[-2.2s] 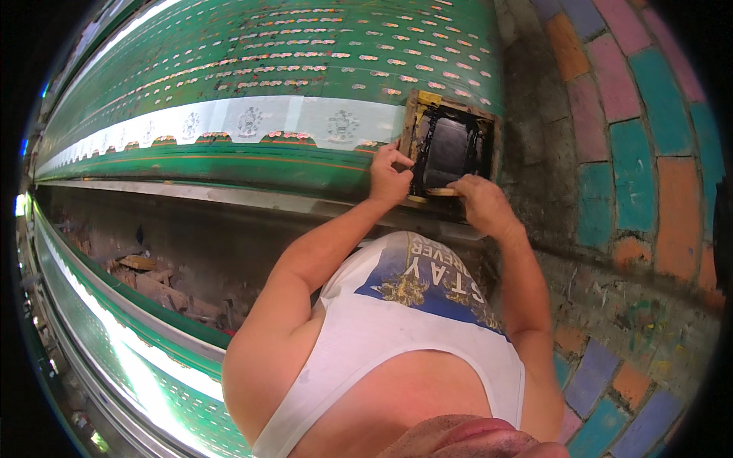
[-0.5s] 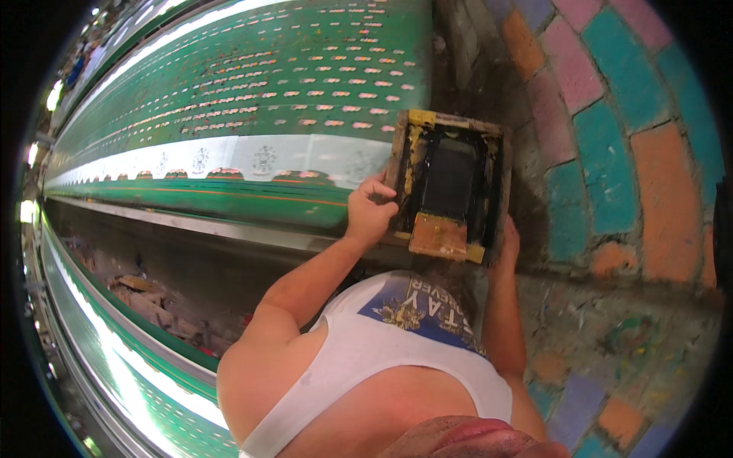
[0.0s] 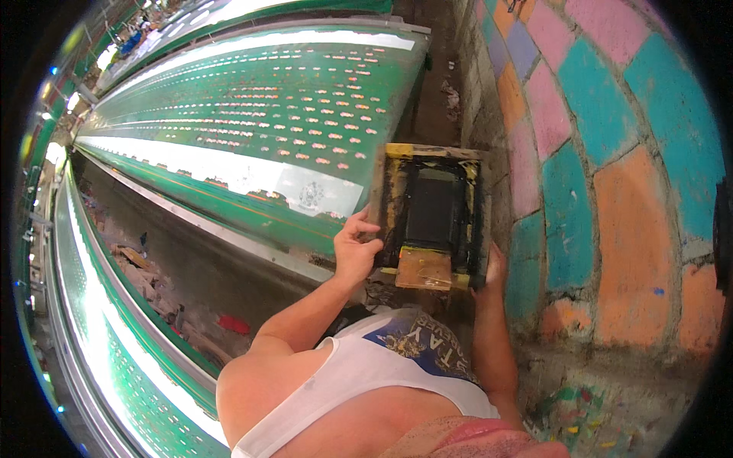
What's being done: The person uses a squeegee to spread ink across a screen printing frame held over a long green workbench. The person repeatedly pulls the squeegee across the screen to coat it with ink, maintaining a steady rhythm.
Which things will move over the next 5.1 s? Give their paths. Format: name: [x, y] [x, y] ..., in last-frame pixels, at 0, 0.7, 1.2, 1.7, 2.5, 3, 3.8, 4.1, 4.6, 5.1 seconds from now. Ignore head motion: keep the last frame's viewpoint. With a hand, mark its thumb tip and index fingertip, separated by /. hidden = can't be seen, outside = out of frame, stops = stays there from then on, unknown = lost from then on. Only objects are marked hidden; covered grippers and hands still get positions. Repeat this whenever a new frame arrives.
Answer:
wooden screen printing frame: [431, 214] [382, 142] [383, 94] [387, 50] [394, 21] [396, 13] [388, 27] [390, 49] [386, 60] [393, 57]
small wooden squeegee: [424, 269] [404, 182] [413, 119] [421, 63] [424, 27] [425, 16] [410, 29] [406, 46] [400, 52] [412, 43]
left hand: [379, 243]/[376, 229] [360, 183]/[348, 174] [378, 125]/[367, 118] [399, 68]/[391, 64] [409, 33]/[404, 30] [411, 22]/[408, 22] [413, 36]/[404, 32] [421, 56]/[419, 53] [415, 62]/[415, 60] [417, 67]/[418, 65]
right hand: [488, 235]/[475, 229] [437, 132]/[424, 139] [424, 85]/[414, 90] [411, 42]/[405, 47] [410, 12]/[405, 19] [405, 2]/[400, 7] [385, 17]/[381, 22] [373, 33]/[367, 41] [369, 45]/[363, 53] [410, 38]/[411, 39]

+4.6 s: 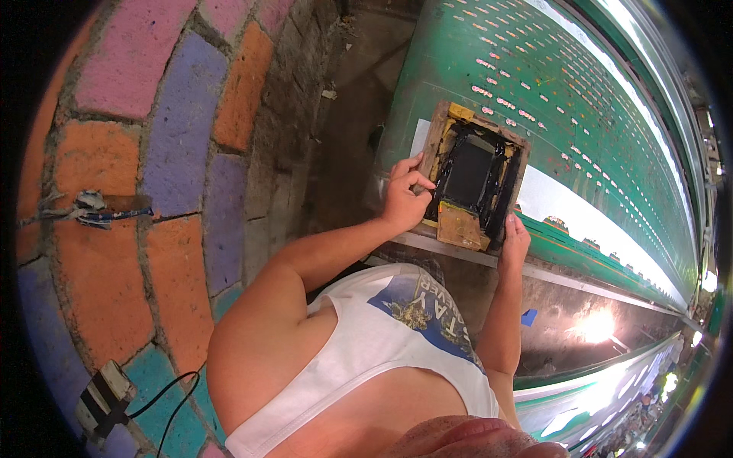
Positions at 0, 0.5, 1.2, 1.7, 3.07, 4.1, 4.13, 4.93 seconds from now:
wooden screen printing frame: [470, 176] [464, 174] [465, 177] [464, 176] [472, 179] [532, 203] stops
small wooden squeegee: [459, 227] [452, 222] [512, 168] [477, 143] [458, 226] [530, 245] [530, 244] [535, 210]
left hand: [425, 191]/[428, 188] [417, 188]/[418, 185] [420, 187]/[427, 159] [421, 178]/[428, 160] [422, 191]/[431, 178] [494, 215]/[496, 210] [494, 215]/[496, 210] [493, 204]/[498, 197]
right hand: [509, 213]/[505, 207] [461, 247]/[460, 227] [505, 175]/[511, 171] [480, 153]/[478, 140] [494, 238]/[505, 221] [536, 259]/[532, 245] [540, 255]/[534, 241] [546, 221]/[536, 206]

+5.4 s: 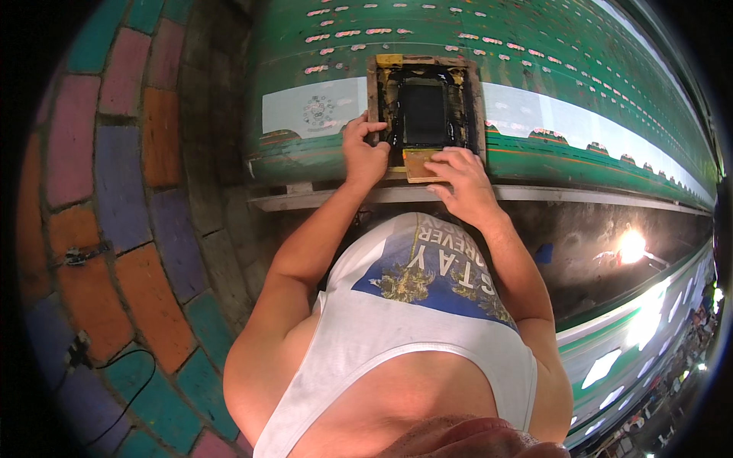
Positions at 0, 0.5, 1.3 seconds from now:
wooden screen printing frame: [425, 114] [489, 114] [509, 117]
small wooden squeegee: [426, 166] [493, 167] [520, 162]
left hand: [381, 144]/[383, 127] [447, 143]/[451, 134] [473, 142]/[473, 135]
right hand: [440, 184]/[432, 161] [528, 170]/[529, 156] [531, 173]/[521, 160]

